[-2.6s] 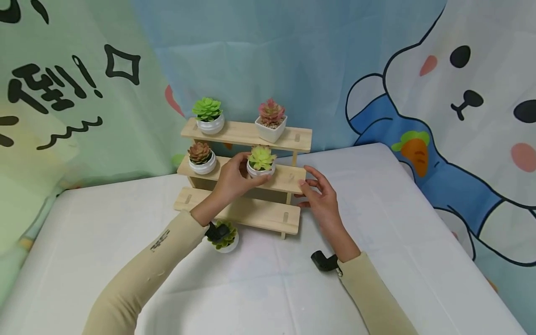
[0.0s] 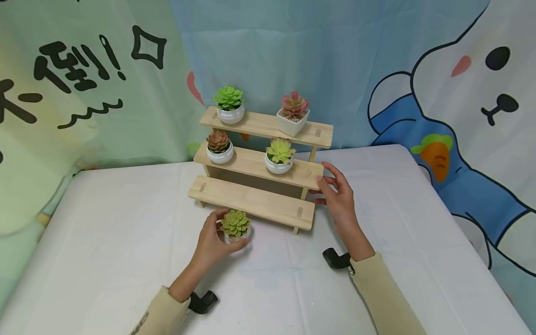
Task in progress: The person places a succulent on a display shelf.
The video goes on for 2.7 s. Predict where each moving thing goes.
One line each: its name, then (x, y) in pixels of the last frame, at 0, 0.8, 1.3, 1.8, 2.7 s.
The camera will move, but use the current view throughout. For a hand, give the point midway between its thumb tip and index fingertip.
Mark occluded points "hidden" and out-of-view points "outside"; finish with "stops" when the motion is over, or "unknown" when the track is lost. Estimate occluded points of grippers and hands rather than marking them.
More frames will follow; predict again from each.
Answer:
green rosette succulent in a round white pot: (236, 227) (236, 227) (234, 222) (233, 213) (232, 191)
left hand: (258, 221) (257, 223) (256, 220) (254, 209) (254, 191)

